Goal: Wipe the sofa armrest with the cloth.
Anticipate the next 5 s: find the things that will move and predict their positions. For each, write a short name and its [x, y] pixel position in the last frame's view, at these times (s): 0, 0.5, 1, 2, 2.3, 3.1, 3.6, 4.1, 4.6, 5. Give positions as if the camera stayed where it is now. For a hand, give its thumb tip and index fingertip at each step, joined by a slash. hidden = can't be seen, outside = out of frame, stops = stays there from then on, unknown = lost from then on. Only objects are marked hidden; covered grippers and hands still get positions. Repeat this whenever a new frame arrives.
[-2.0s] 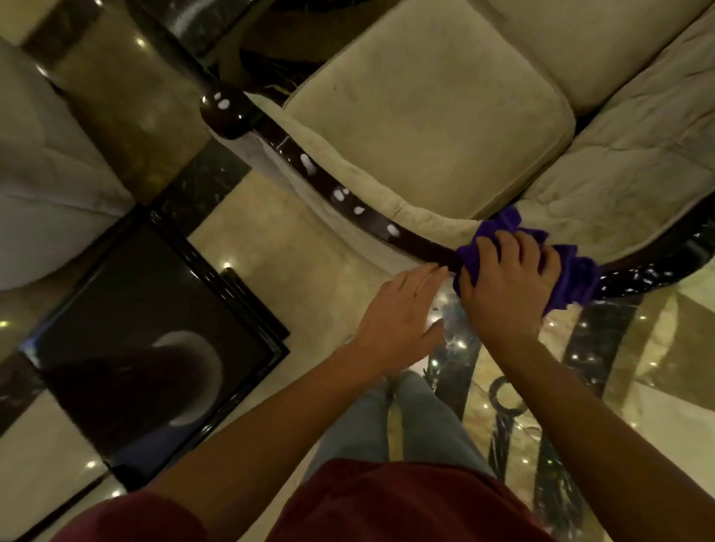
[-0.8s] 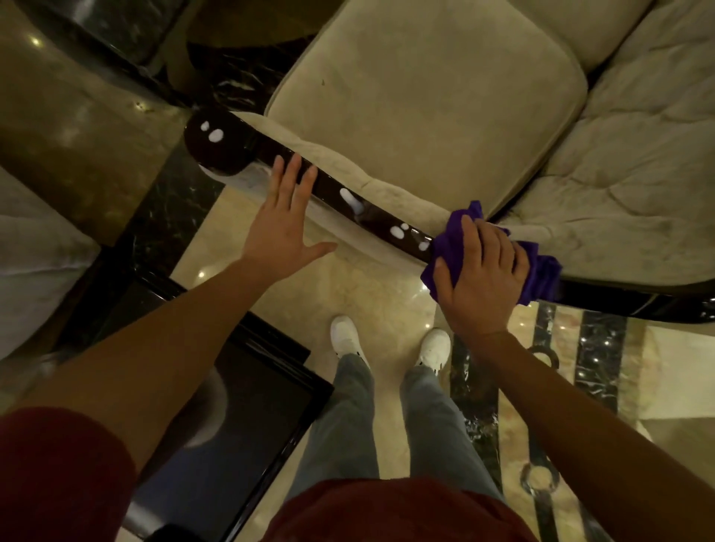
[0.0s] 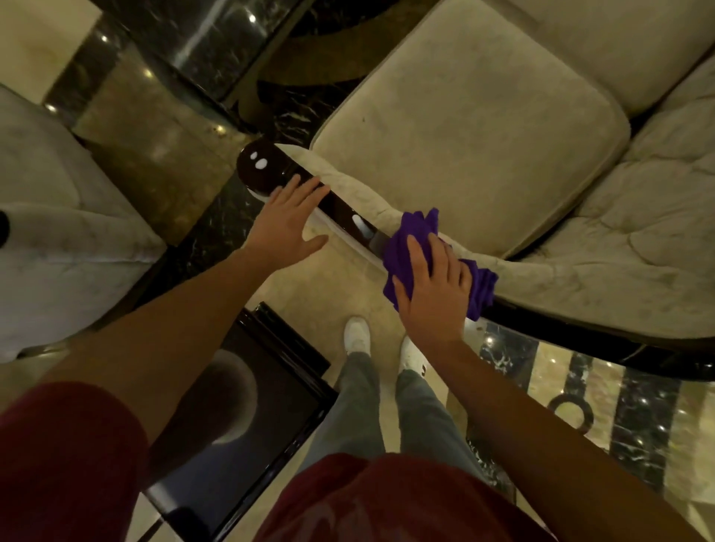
purple cloth: [433, 266] [395, 246] [361, 219] [319, 184] [298, 171] [271, 152] [247, 153] [241, 157] [273, 169] [312, 199]
left hand: [325, 237]/[323, 185] [324, 249]/[315, 186] [305, 236]/[308, 188] [260, 220]/[250, 181] [252, 216]/[249, 182] [241, 209]/[240, 185] [246, 225]/[246, 204] [223, 223]/[229, 213] [260, 184]/[253, 153] [260, 199]/[254, 156]
right hand: [402, 276]/[420, 238] [361, 247]/[379, 215] [332, 220]/[353, 191] [286, 184]/[301, 154] [268, 165]/[288, 141] [242, 141]/[265, 132] [236, 143]/[236, 140] [237, 165]/[232, 170] [266, 148]/[257, 156] [312, 185]/[299, 188]

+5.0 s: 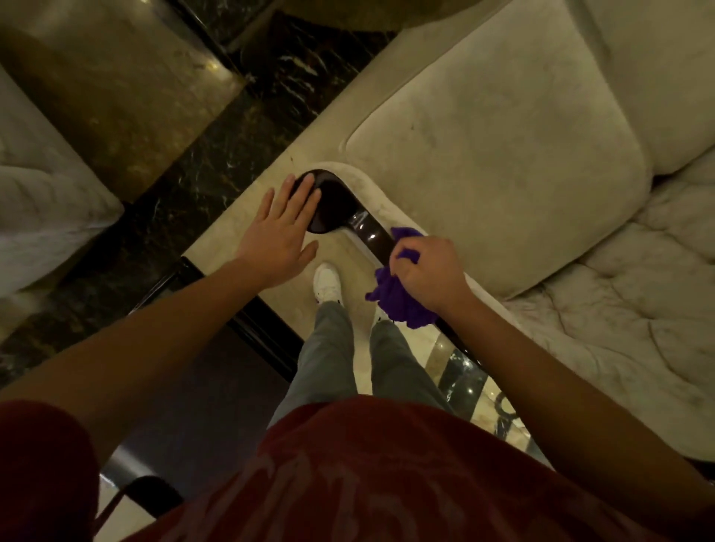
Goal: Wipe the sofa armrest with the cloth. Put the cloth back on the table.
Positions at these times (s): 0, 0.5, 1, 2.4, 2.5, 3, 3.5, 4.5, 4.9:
purple cloth: [402, 282] [600, 352] [700, 344] outside outside outside outside hidden outside
left hand: [316, 242]/[313, 189] [436, 246]/[422, 219] outside outside outside outside outside unknown
right hand: [400, 262]/[389, 268] [602, 307]/[585, 314] outside outside outside outside outside unknown

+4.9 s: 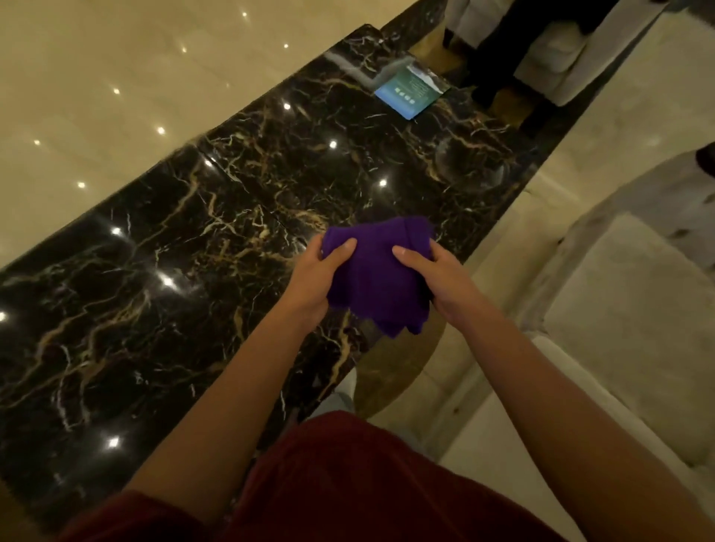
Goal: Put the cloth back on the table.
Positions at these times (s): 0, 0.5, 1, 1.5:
purple cloth: [379, 273] [385, 245] [372, 275] [359, 287]
left hand: [356, 244]/[349, 233] [372, 231]/[348, 223] [368, 272]/[343, 267] [354, 299]/[329, 291]
right hand: [391, 251]/[393, 237] [382, 221]/[379, 220] [377, 273]/[366, 262] [360, 276]/[362, 273]

